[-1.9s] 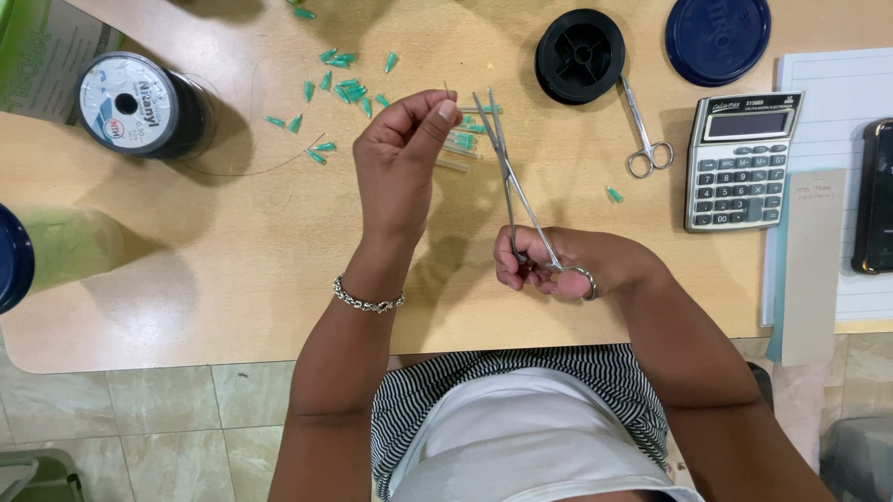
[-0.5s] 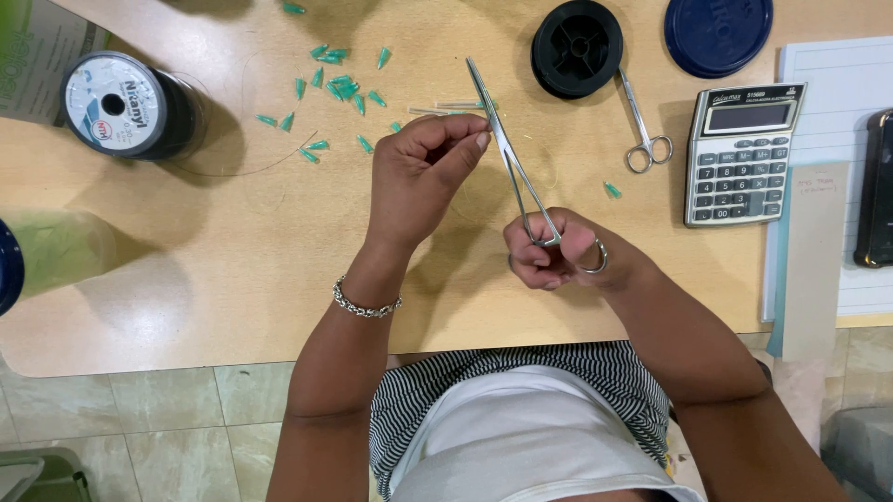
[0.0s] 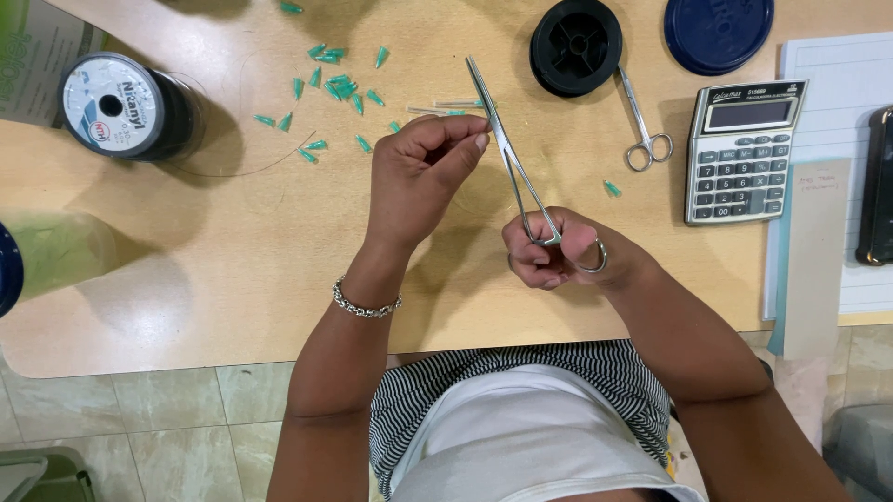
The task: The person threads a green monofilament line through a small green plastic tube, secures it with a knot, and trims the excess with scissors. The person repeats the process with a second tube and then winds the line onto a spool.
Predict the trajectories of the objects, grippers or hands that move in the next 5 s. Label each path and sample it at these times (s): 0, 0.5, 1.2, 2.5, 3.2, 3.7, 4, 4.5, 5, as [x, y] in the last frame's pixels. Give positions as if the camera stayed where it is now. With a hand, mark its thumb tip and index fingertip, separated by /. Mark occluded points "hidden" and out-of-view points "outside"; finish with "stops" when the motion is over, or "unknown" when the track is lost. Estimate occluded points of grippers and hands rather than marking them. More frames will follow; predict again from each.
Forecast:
steel locking forceps: [518, 173] [518, 176] [520, 239] stops
thin needle with green line attached: [491, 128] [492, 129] [425, 93] [523, 168] [516, 151] [535, 170] [518, 158] [533, 173] [533, 187]
left hand: [484, 137]/[485, 124] [487, 138]/[488, 126] [427, 108]/[423, 93] [518, 185]/[515, 172] [501, 157]/[507, 148] [526, 205]/[537, 175] [508, 169]/[515, 136] [517, 198]/[528, 169] [523, 213]/[540, 183]
right hand: [601, 232]/[543, 259] [604, 233]/[539, 261] [538, 340]/[556, 290] [528, 142]/[531, 150] [517, 148]/[522, 147] [543, 140]/[541, 144] [529, 156]/[534, 163] [543, 146]/[539, 155] [546, 140]/[544, 150]

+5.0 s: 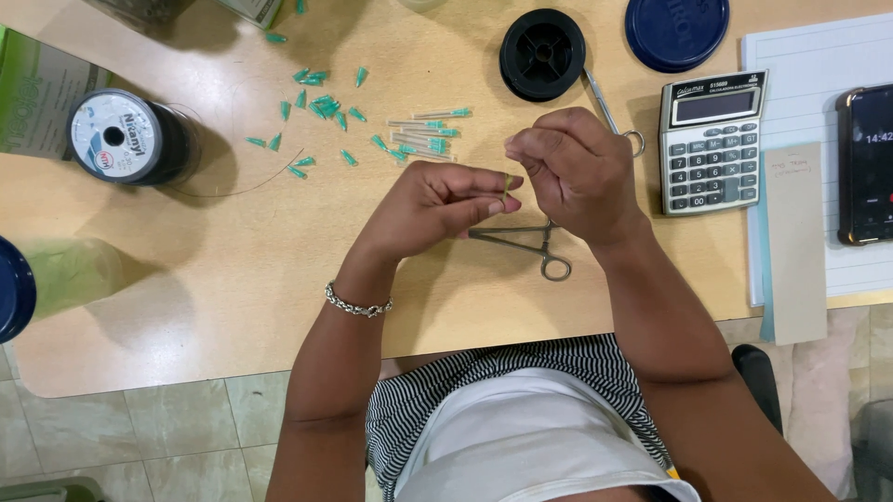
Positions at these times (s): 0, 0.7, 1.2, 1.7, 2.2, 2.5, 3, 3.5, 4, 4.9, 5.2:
thin needle with green line attached: [505, 185] [487, 153] [483, 146] [492, 168] [483, 181] [491, 164] [495, 158] [497, 150] [467, 159] [488, 162] [483, 162]
left hand: [499, 212]/[513, 182] [487, 173]/[492, 155] [482, 152]/[480, 123] [492, 189]/[483, 159] [487, 189]/[477, 150] [491, 174]/[489, 147] [492, 166]/[487, 160] [478, 164]/[474, 162] [473, 165]/[476, 173] [452, 175]/[451, 155] [429, 168]/[432, 164]
right hand: [510, 139]/[510, 149] [501, 139]/[502, 149] [499, 147]/[500, 163] [500, 177]/[498, 116] [488, 188]/[493, 185] [495, 156]/[498, 158] [504, 147]/[505, 151] [491, 162]/[498, 141] [484, 173]/[473, 154] [498, 153]/[496, 165] [501, 149]/[499, 162]

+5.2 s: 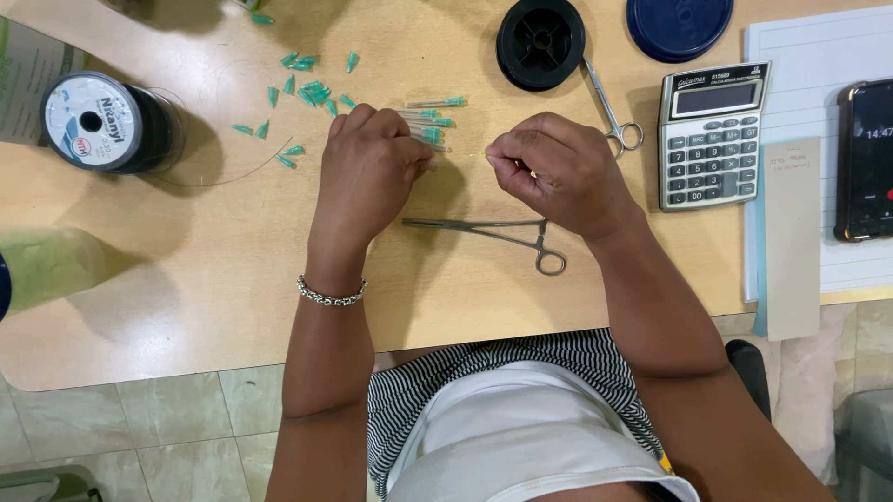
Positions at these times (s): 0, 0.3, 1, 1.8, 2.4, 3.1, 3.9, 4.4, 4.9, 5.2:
clear plastic needle cap: [430, 163] [450, 155] [461, 154] [464, 161] [466, 157] [467, 149] [447, 169] stops
left hand: [424, 160]/[428, 155] [447, 152]/[447, 149] [453, 152]/[455, 151] [462, 159]/[463, 158] [461, 154]/[470, 153] [467, 146]/[475, 145] [473, 179]/[471, 177] [472, 175]/[467, 175] [471, 179]/[468, 179] [476, 179]/[474, 179]
right hand: [499, 141]/[496, 155] [509, 135]/[502, 153] [509, 135]/[501, 157] [489, 150]/[486, 163] [474, 171]/[479, 123] [482, 154]/[484, 150] [481, 172]/[480, 157] stops

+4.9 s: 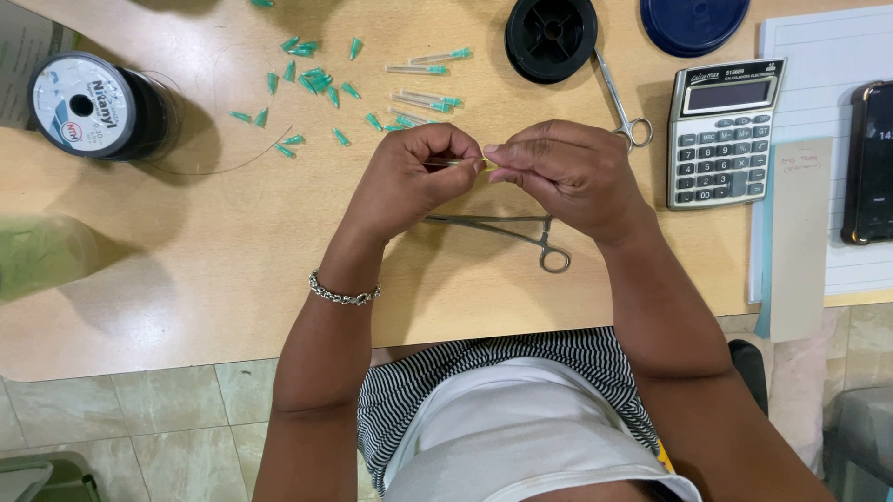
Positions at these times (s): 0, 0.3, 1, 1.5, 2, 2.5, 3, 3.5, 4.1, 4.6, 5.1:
thin needle with green line attached: [486, 163] [481, 161] [490, 160] [491, 159] [492, 158] [486, 153] [485, 164] [488, 165] [494, 158] [490, 144] [484, 128]
clear plastic needle cap: [452, 162] [452, 162] [479, 162] [481, 160] [483, 158] [479, 154] [456, 164] [454, 165] [486, 158] [483, 145] [477, 130]
left hand: [476, 173]/[474, 173] [482, 173]/[480, 173] [475, 156]/[493, 133] [481, 162]/[492, 128] [480, 164]/[488, 130] [470, 154]/[492, 150] [481, 172]/[479, 169] [486, 168]/[484, 166] [480, 154]/[496, 158] [473, 146]/[484, 143] [465, 137]/[467, 125]
right hand: [489, 164]/[488, 155] [483, 166]/[485, 155] [495, 153]/[498, 153] [500, 144]/[505, 150] [498, 146]/[505, 150] [493, 152]/[497, 148] [489, 156]/[494, 161] [490, 159]/[498, 161] [498, 145]/[502, 149] [503, 136]/[509, 135] [485, 125]/[491, 118]

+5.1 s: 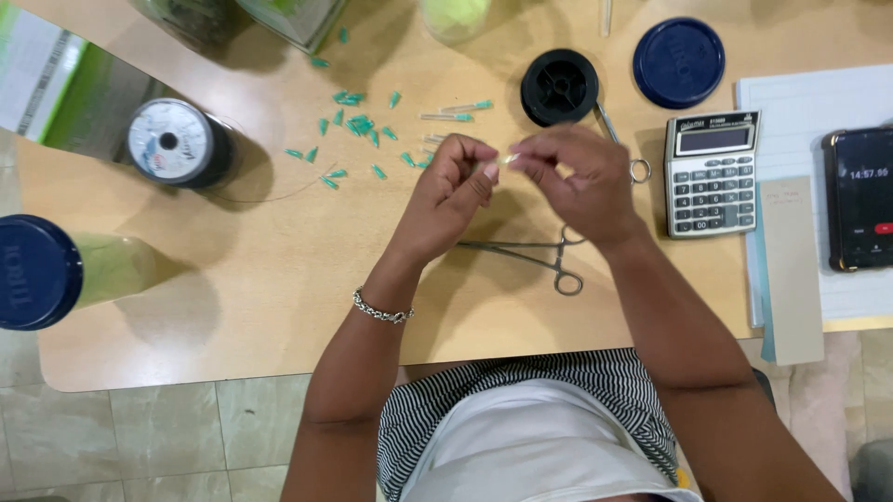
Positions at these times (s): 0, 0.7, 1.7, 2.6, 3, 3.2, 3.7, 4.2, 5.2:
black spool of green line: [560, 88] [560, 88] [560, 88] [529, 97] [511, 119] [520, 131] [513, 134] [533, 118] [525, 141]
thin needle with green line attached: [507, 160] [453, 161] hidden hidden hidden hidden hidden hidden hidden
clear plastic needle cap: [501, 162] [448, 160] hidden hidden hidden hidden hidden hidden hidden
needle with green hub: [476, 106] [475, 106] [540, 166] [516, 190] stops
clear plastic needle cap: [458, 109] [458, 108] [455, 164] hidden hidden hidden hidden hidden hidden
left hand: [491, 167]/[493, 158] [402, 112]/[400, 113] [435, 154]/[439, 154] [478, 146]/[468, 117] [475, 145]/[485, 162] [478, 151]/[489, 147] [456, 138]/[465, 127] [433, 132]/[442, 144] [498, 165]/[487, 134]
right hand: [510, 155]/[516, 150] [492, 101]/[487, 103] [548, 167]/[553, 161] [515, 145]/[550, 45] [486, 166]/[537, 76] [527, 143]/[547, 75] [525, 145]/[546, 117] [554, 125]/[544, 96] [546, 128]/[533, 114]

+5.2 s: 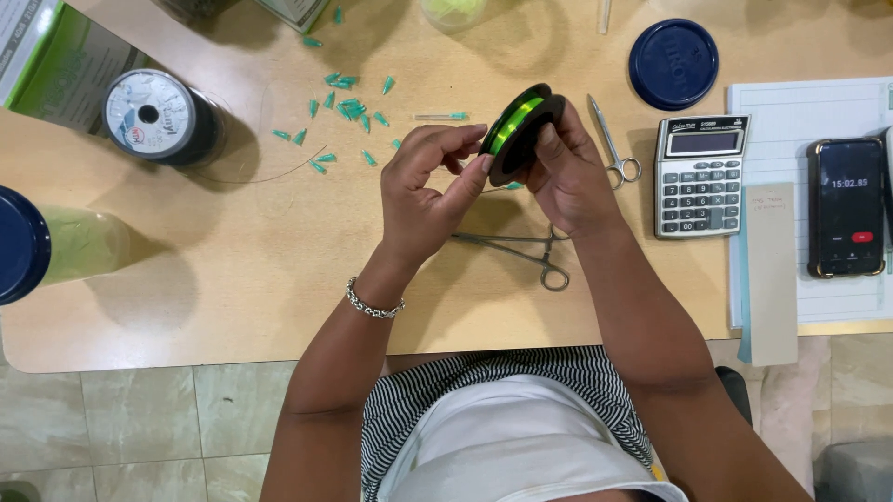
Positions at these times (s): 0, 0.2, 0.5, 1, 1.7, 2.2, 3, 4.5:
black spool of green line: [522, 134] [521, 138] [516, 137] [529, 124] [507, 140] [507, 134] [500, 151] [548, 140]
left hand: [494, 157]/[484, 125] [482, 152]/[482, 137] [457, 145]/[468, 153] [435, 123]/[452, 123] [453, 133]/[461, 127] [439, 128]/[447, 123] [444, 137]/[453, 135] [503, 179]/[504, 159]
right hand: [543, 124]/[530, 109] [544, 130]/[539, 109] [539, 141]/[541, 114] [553, 129]/[555, 99] [525, 150]/[539, 120] [523, 145]/[536, 111] [512, 165]/[524, 137] [560, 148]/[542, 124]

